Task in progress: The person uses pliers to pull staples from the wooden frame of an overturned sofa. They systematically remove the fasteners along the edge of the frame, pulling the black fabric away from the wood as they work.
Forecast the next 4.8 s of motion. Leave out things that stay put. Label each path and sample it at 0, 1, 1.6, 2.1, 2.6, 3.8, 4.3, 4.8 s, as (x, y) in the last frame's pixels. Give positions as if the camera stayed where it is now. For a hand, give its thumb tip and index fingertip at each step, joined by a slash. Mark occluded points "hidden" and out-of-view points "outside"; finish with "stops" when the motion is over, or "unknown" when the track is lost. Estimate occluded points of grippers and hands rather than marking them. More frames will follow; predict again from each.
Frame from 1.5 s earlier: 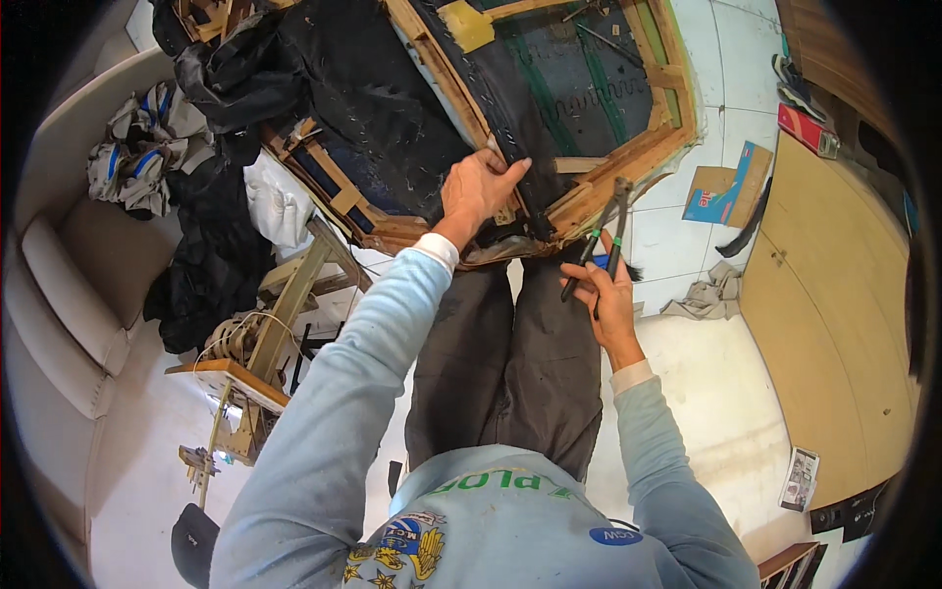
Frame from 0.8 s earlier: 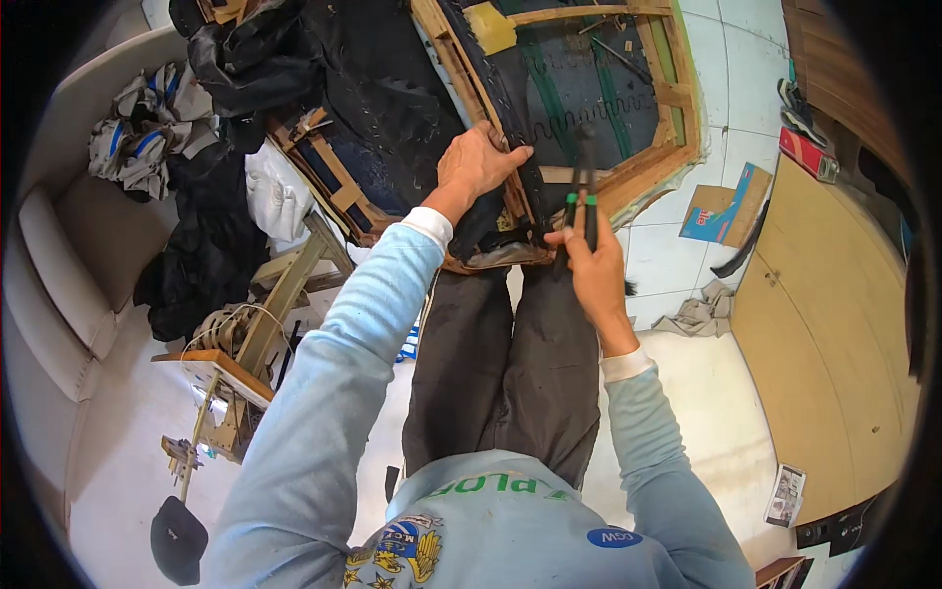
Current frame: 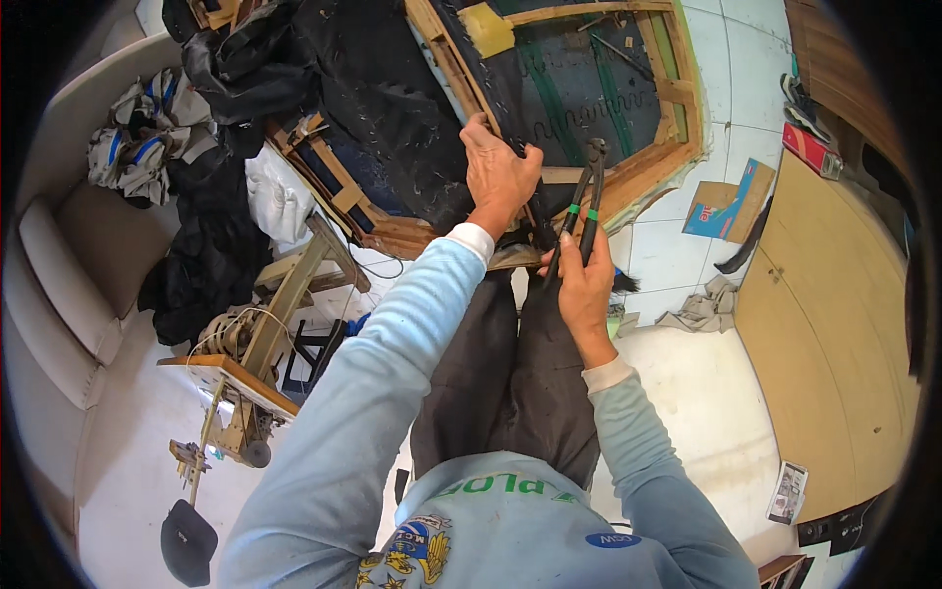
black pliers with green bands: (583, 212) (562, 197) (570, 192) (574, 219) (564, 202) (569, 211) (562, 198) (570, 214)
left hand: (529, 146)/(479, 117) (536, 177)/(558, 183) (546, 175)/(562, 180) (553, 191)/(563, 197) (541, 179)/(556, 186) (544, 187)/(558, 194) (537, 179)/(555, 185) (544, 187)/(557, 195)
right hand: (567, 236)/(569, 220) (590, 215)/(557, 211) (583, 201)/(571, 203) (581, 246)/(570, 222) (590, 224)/(563, 200) (590, 242)/(573, 213) (578, 213)/(562, 199) (575, 238)/(569, 224)

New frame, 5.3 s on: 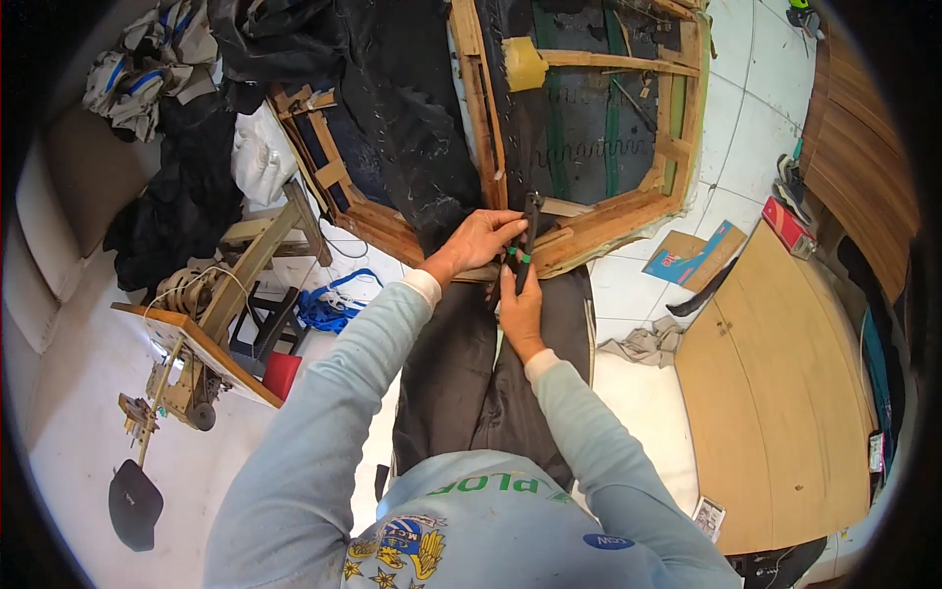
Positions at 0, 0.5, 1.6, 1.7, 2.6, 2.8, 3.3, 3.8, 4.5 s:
black pliers with green bands: (520, 252) (553, 233) (551, 239) (550, 241) (546, 237) (525, 249) (582, 230) (544, 231) (552, 221)
left hand: (525, 223)/(527, 222) (536, 204)/(541, 216) (534, 207)/(541, 217) (533, 209)/(541, 218) (528, 207)/(537, 218) (519, 217)/(525, 226) (525, 177)/(500, 191) (522, 188)/(528, 208) (531, 193)/(536, 208)
right hand: (507, 268)/(512, 251) (580, 256)/(549, 235) (557, 264)/(547, 235) (560, 268)/(549, 236) (550, 261)/(540, 238) (517, 274)/(520, 250) (571, 253)/(575, 228) (567, 250)/(541, 231) (577, 233)/(543, 225)

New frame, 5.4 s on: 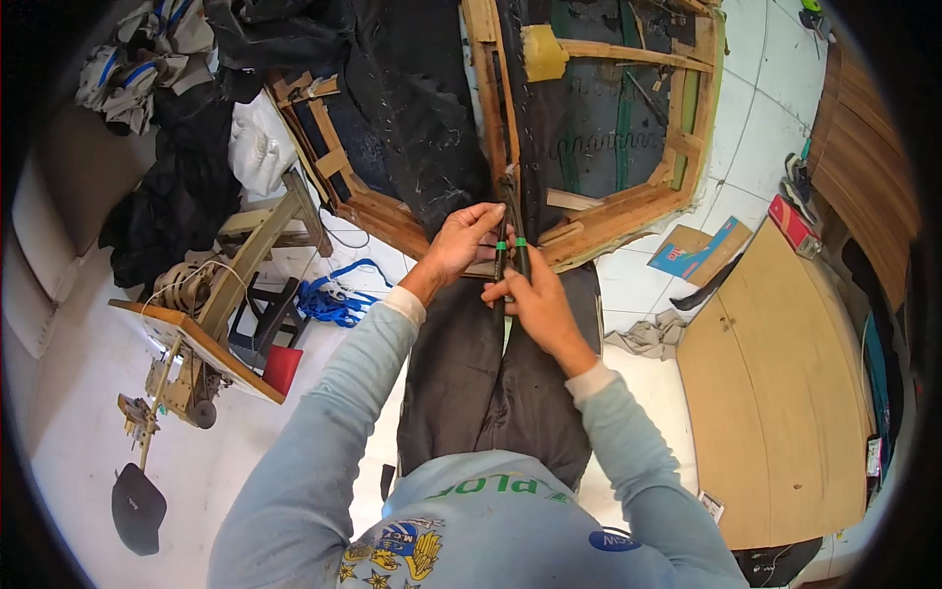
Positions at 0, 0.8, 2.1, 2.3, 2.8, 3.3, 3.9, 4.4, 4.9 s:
black pliers with green bands: (511, 243) (566, 214) (562, 228) (566, 221) (573, 209) (576, 203) (584, 194) (555, 237) (564, 227)
left hand: (500, 206)/(511, 214) (539, 184)/(550, 199) (537, 177)/(533, 202) (539, 182)/(553, 202) (548, 185)/(563, 195) (542, 179)/(557, 188) (551, 178)/(567, 183) (527, 163)/(506, 177) (533, 166)/(506, 172)
right hand: (512, 271)/(512, 241) (575, 225)/(557, 221) (576, 252)/(563, 224) (579, 245)/(562, 221) (595, 220)/(567, 207) (564, 201)/(570, 203) (581, 213)/(596, 214) (542, 246)/(545, 252) (558, 255)/(559, 250)

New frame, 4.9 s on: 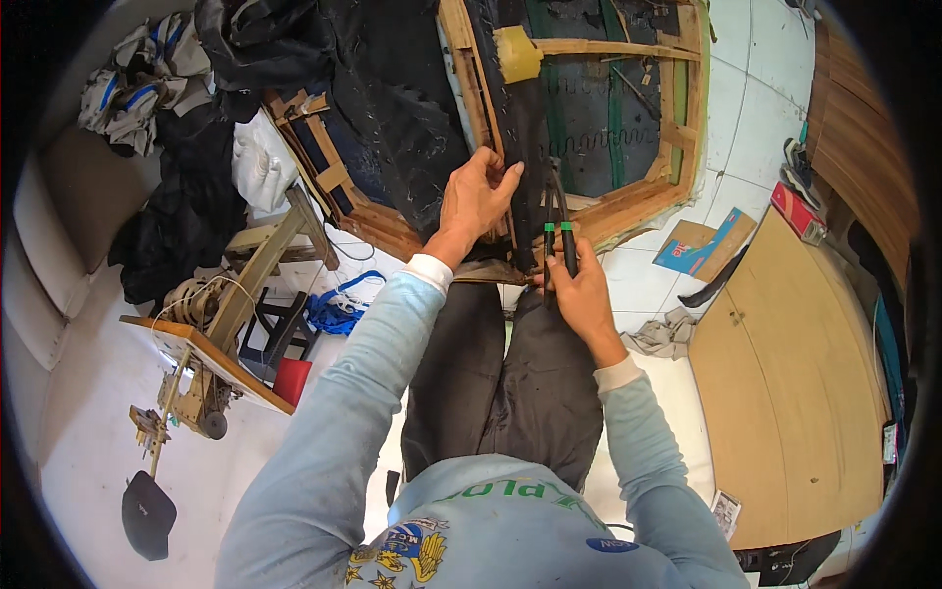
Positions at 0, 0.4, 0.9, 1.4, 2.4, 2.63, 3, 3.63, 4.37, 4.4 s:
black pliers with green bands: (558, 227) (562, 214) (560, 199) (569, 194) (564, 201) (572, 185) (570, 180) (538, 230) (536, 202) (536, 199)
left hand: (523, 168)/(498, 175) (534, 186)/(537, 191) (533, 181)/(545, 184) (534, 178)/(542, 182) (528, 158)/(497, 168) (524, 132)/(494, 145) (515, 101)/(477, 113) (467, 92)/(452, 77) (494, 128)/(518, 82) (493, 121)/(517, 76)
right hand: (553, 255)/(555, 250) (575, 243)/(567, 230) (593, 188)/(570, 209) (580, 198)/(581, 202) (553, 236)/(556, 228) (554, 219)/(557, 212) (553, 216)/(558, 209) (511, 248)/(517, 253) (511, 224)/(515, 230) (511, 221)/(514, 227)

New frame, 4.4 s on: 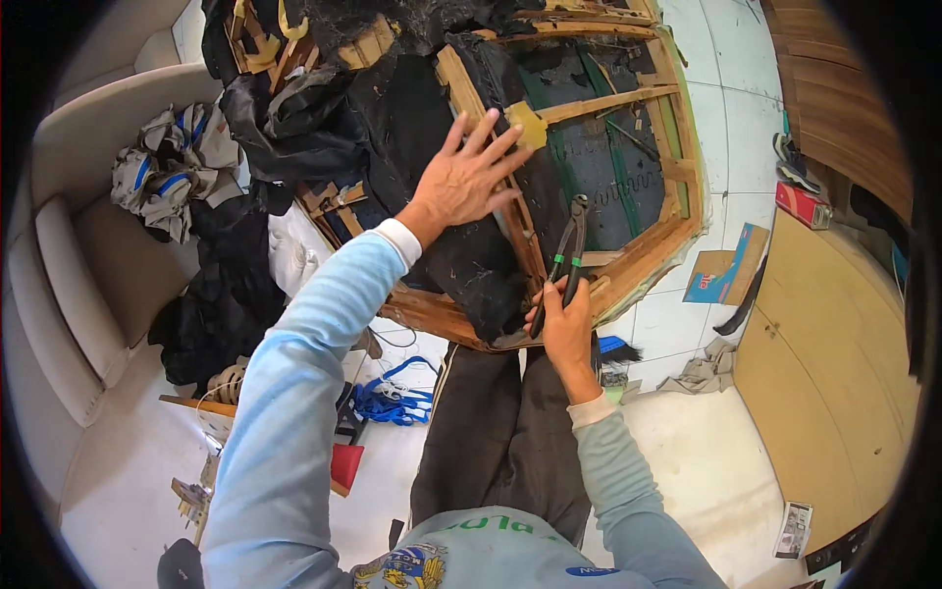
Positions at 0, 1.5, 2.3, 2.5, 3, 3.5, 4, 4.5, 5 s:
black pliers with green bands: (567, 259) (537, 205) (506, 173) (522, 148) (529, 115) (562, 119) (606, 165) (578, 169) (538, 177)
left hand: (516, 195)/(529, 149) (434, 98)/(423, 87) (435, 99)/(426, 90) (434, 100)/(425, 91) (437, 103)/(426, 95) (444, 104)/(426, 79) (513, 158)/(509, 102) (461, 139)/(450, 106) (424, 144)/(402, 110)
right hand: (547, 284)/(551, 289) (507, 230)/(521, 238) (493, 192)/(506, 199) (492, 164)/(504, 173) (480, 128)/(491, 138) (533, 148)/(547, 162) (577, 190)/(588, 202) (532, 192)/(550, 196) (505, 207)/(520, 208)

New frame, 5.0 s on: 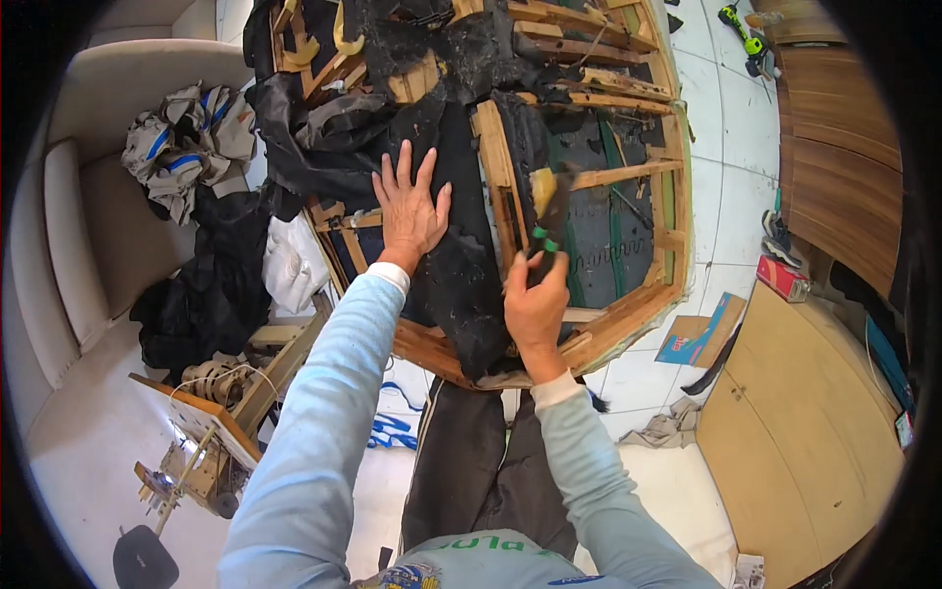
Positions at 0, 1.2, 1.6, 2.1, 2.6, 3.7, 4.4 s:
black pliers with green bands: (546, 236) (542, 168) (572, 129) (575, 77) (571, 69) (570, 193) (573, 94)
left hand: (445, 184)/(431, 148) (514, 108)/(510, 88) (511, 102)/(509, 90) (507, 95)/(503, 96) (504, 89)/(513, 93) (511, 107)/(510, 90) (525, 116)/(490, 92)
right hand: (513, 258)/(525, 261) (531, 202)/(541, 206) (598, 163)/(592, 146) (604, 77)/(602, 75) (609, 64)/(593, 65) (554, 213)/(560, 218) (607, 107)/(603, 103)

